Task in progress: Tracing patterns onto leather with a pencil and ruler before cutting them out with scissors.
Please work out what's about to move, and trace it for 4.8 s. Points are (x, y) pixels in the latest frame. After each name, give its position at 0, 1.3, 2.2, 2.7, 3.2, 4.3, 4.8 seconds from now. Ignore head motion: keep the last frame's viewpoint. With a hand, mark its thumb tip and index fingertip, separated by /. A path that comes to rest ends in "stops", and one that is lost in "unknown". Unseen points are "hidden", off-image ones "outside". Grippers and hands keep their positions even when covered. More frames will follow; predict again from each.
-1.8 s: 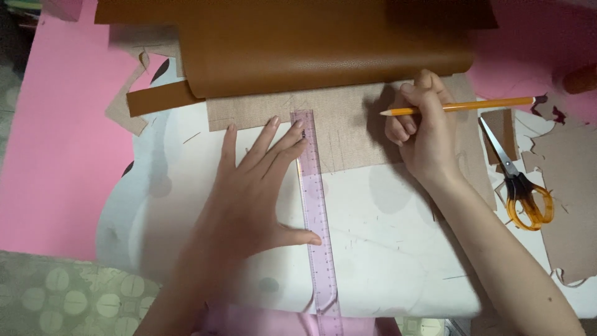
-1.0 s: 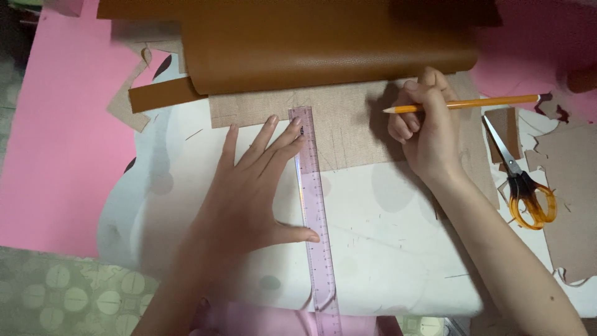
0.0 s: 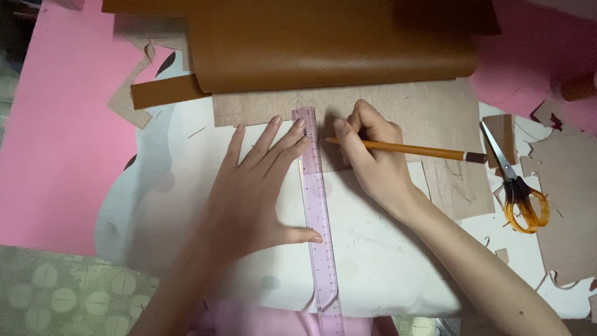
transparent pink ruler: (318, 224) (320, 224) (357, 221) (367, 218) stops
orange pencil: (407, 149) (393, 198) (454, 115) stops
left hand: (318, 242)/(304, 141) (323, 240)/(303, 145) (368, 233)/(308, 152) (371, 227)/(314, 147) stops
right hand: (339, 121)/(358, 145) (328, 163)/(343, 179) (415, 85)/(426, 108) (411, 90)/(423, 108) stops

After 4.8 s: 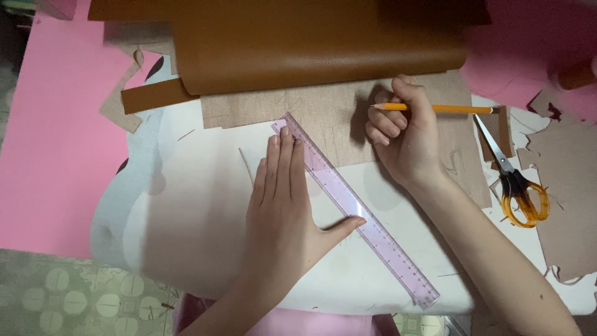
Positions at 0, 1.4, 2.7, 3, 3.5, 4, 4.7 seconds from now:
transparent pink ruler: (355, 209) (355, 209) (355, 210) (355, 209) (354, 206) (355, 207) (347, 227)
orange pencil: (436, 108) (436, 109) (406, 131) (389, 118) (390, 133) (408, 154) (475, 151)
left hand: (362, 221)/(298, 141) (363, 221)/(299, 142) (361, 223)/(298, 140) (364, 221)/(298, 142) (364, 218)/(299, 140) (362, 218)/(299, 138) (349, 239)/(300, 171)
right hand: (392, 83)/(407, 102) (393, 83)/(407, 102) (337, 113)/(357, 130) (317, 114)/(345, 131) (318, 124)/(346, 138) (338, 146)/(365, 156) (446, 103)/(415, 107)

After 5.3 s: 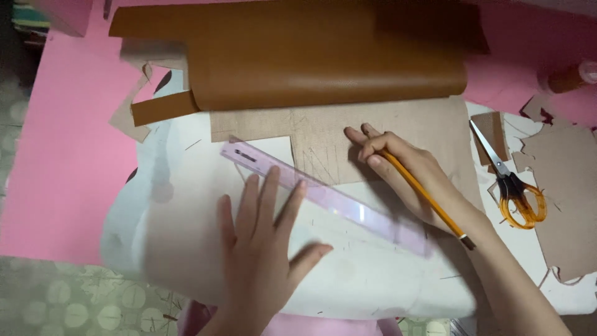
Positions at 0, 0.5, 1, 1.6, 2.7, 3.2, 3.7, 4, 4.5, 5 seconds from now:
transparent pink ruler: (327, 197) (310, 170) (287, 174) (302, 162) (305, 161) (305, 159) (303, 157) (305, 157) (304, 158) (310, 186)
orange pencil: (424, 192) (417, 210) (410, 208) (431, 165) (408, 118) (430, 91) (400, 100) (365, 103) (369, 117) (396, 100)
left hand: (333, 245)/(303, 187) (320, 216)/(282, 168) (308, 226)/(263, 174) (352, 216)/(324, 165) (355, 215)/(325, 162) (354, 215)/(325, 165) (354, 217)/(325, 164) (354, 215)/(324, 164) (353, 216)/(324, 166) (353, 224)/(329, 188)
right hand: (369, 159)/(363, 161) (359, 193)/(376, 175) (364, 187)/(389, 174) (374, 151)/(385, 144) (347, 117)/(369, 133) (377, 89)/(391, 108) (337, 104)/(362, 124) (312, 112)/(335, 131) (311, 121)/(337, 133) (333, 88)/(347, 113)

